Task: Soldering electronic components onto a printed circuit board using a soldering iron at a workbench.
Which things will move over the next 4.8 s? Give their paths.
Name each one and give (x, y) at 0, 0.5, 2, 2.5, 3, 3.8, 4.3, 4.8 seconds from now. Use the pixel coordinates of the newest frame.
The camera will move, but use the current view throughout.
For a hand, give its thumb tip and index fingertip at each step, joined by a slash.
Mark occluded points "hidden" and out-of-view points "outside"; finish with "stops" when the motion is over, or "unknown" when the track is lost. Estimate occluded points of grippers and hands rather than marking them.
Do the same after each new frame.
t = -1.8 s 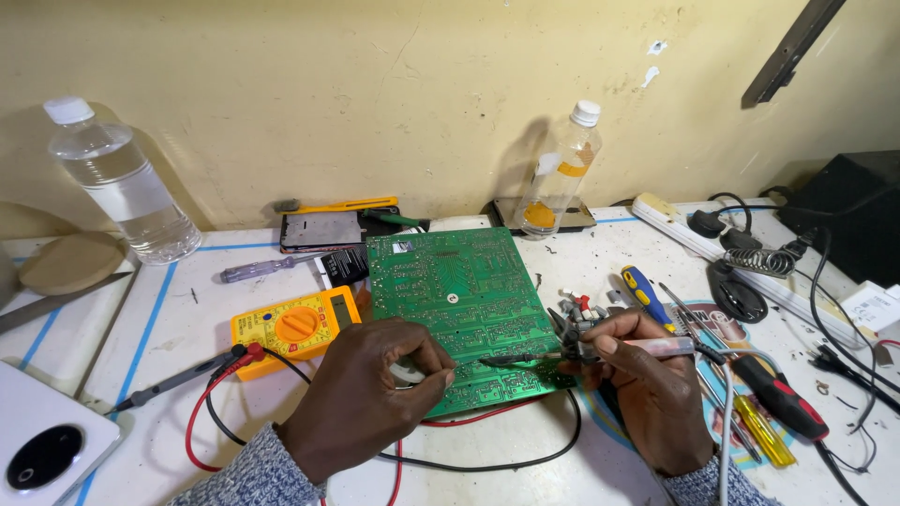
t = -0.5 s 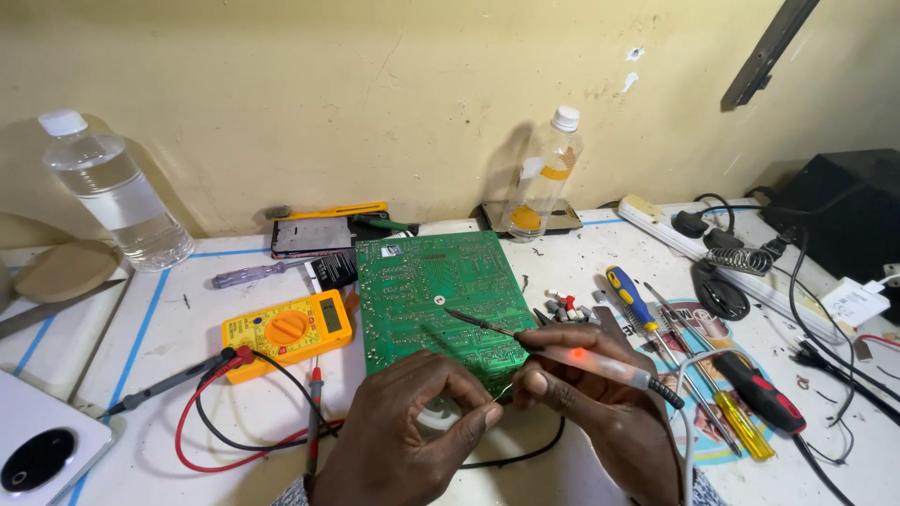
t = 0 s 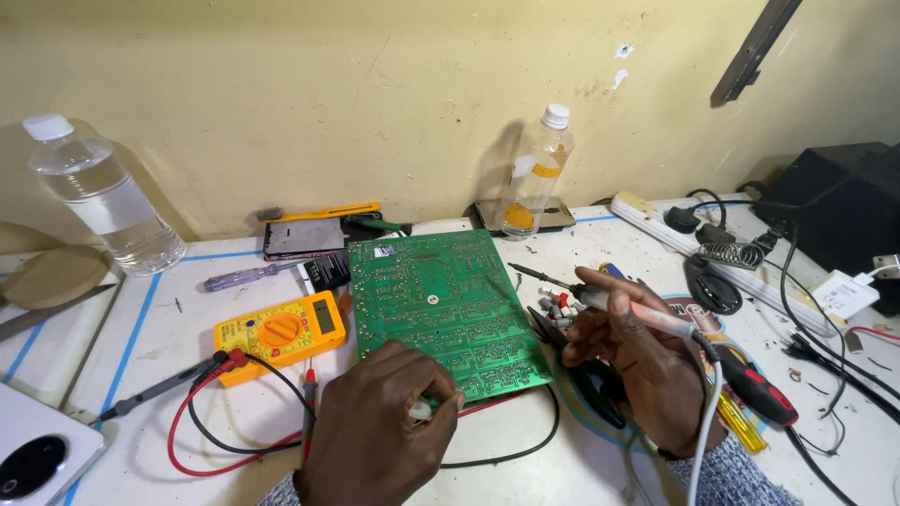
soldering iron with translucent handle: (612, 302) (602, 334) (622, 316) (629, 308) (652, 325) (612, 342) (590, 350) (592, 351)
small coil of solder wire: (420, 409) (404, 372) hidden hidden (410, 436) (399, 380) hidden hidden
left hand: (452, 398)/(445, 407) (445, 371)/(437, 376) (479, 268)/(480, 270) unknown
right hand: (617, 299)/(576, 276) (594, 327)/(582, 324) (620, 302)/(613, 314) (643, 290)/(630, 302) (625, 314)/(631, 314) (612, 339)/(606, 335) (593, 333)/(601, 347) (596, 336)/(597, 343)

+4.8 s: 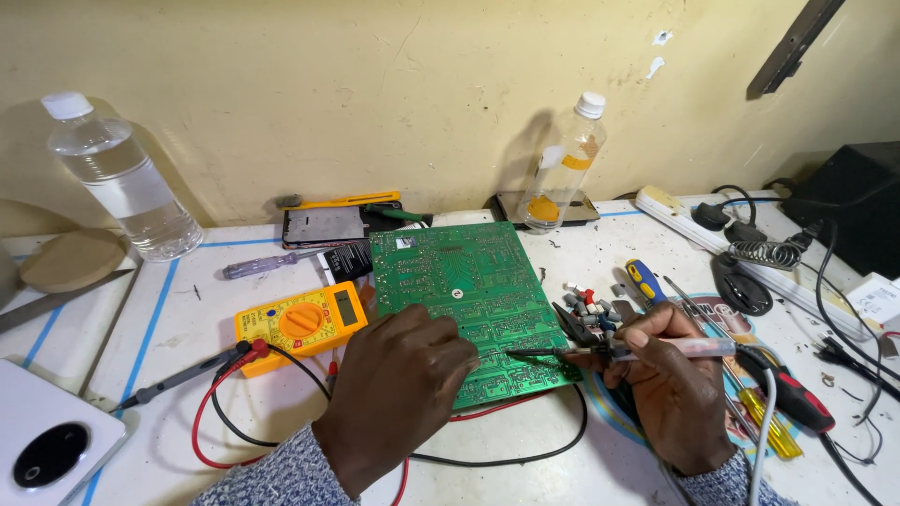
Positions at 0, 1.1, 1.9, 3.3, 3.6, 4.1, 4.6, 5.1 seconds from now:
soldering iron with translucent handle: (630, 350) (627, 353) (633, 347) (628, 350) (630, 352) (629, 350) (721, 314) (591, 363)
left hand: (473, 360)/(464, 365) (474, 359)/(467, 364) (473, 358)/(463, 367) (466, 358)/(461, 373) (474, 350)/(464, 365) (472, 347)/(473, 357) (478, 342)/(477, 350) (532, 429)/(516, 431)
right hand: (635, 335)/(634, 341) (632, 341)/(627, 344) (637, 336)/(641, 339) (634, 337)/(632, 345) (633, 340)/(631, 343) (634, 340)/(630, 344) (699, 302)/(713, 304) (568, 395)/(553, 344)

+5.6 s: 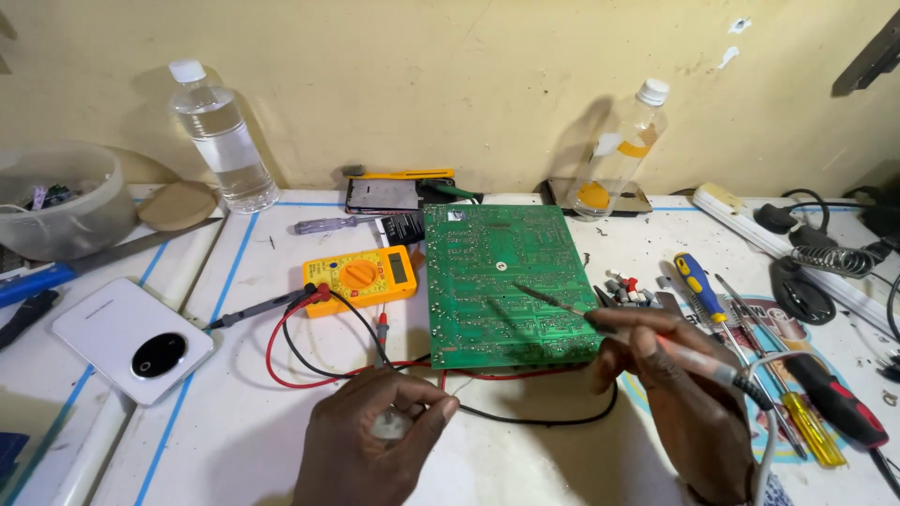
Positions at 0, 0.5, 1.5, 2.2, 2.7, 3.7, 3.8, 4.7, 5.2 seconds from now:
soldering iron with translucent handle: (644, 342) (613, 334) (590, 348) (586, 348) (584, 348) (587, 361) (587, 367) (586, 380) (586, 386)
small coil of solder wire: (392, 423) (389, 353) (394, 352) (395, 352) (394, 354) (397, 357) stops
left hand: (452, 402)/(442, 409) (446, 352)/(424, 368) (446, 354)/(426, 367) stops
right hand: (637, 342)/(601, 314) (630, 327)/(613, 334) (600, 349)/(590, 344) (598, 349)/(588, 348) (597, 349)/(587, 345) (587, 349)/(585, 358) (585, 356)/(587, 370) (580, 376)/(582, 373) (577, 381)/(579, 380)

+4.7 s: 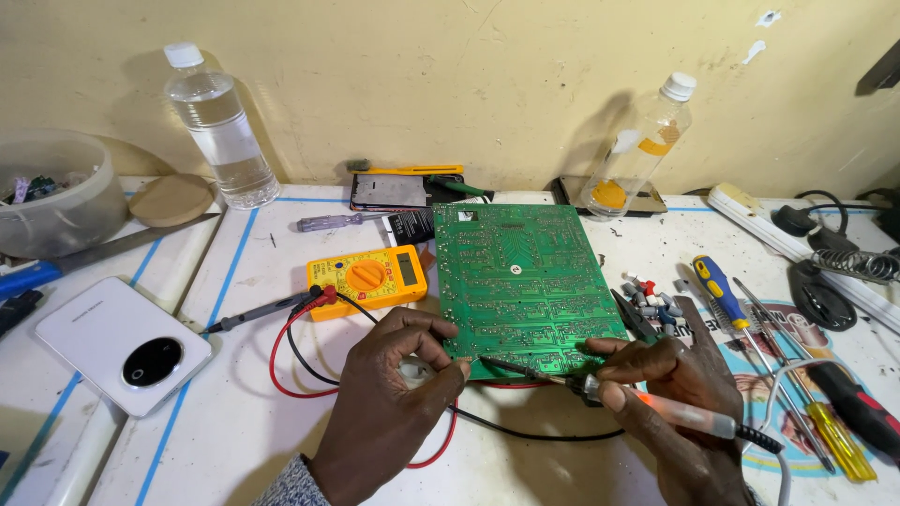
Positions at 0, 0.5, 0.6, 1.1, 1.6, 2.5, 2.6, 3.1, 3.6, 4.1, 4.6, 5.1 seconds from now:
soldering iron with translucent handle: (616, 395) (617, 402) (617, 402) (639, 363) (621, 384) (620, 386) (619, 386) (620, 390) (620, 391) (622, 382) (620, 388) (647, 366)
right hand: (611, 391)/(612, 387) (608, 396)/(609, 395) (609, 397)/(608, 393) (628, 370)/(619, 342) (624, 377)/(603, 366) (620, 387)/(606, 368) (620, 386)/(605, 368) (621, 392)/(604, 372) (620, 394)/(601, 376) (629, 386)/(609, 366) (622, 388)/(604, 371) (661, 363)/(636, 341)

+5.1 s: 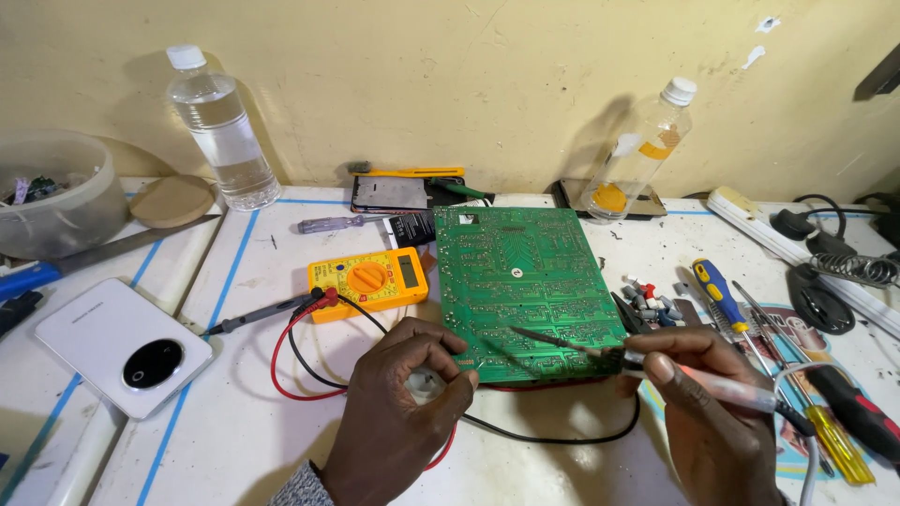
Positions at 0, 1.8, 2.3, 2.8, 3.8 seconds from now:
soldering iron with translucent handle: (647, 368) (657, 355) (651, 341) (680, 342) (608, 365)
right hand: (662, 366)/(636, 344) (621, 361)/(623, 336) (645, 351)/(626, 325) (658, 348)/(658, 325) (627, 359)/(606, 344)

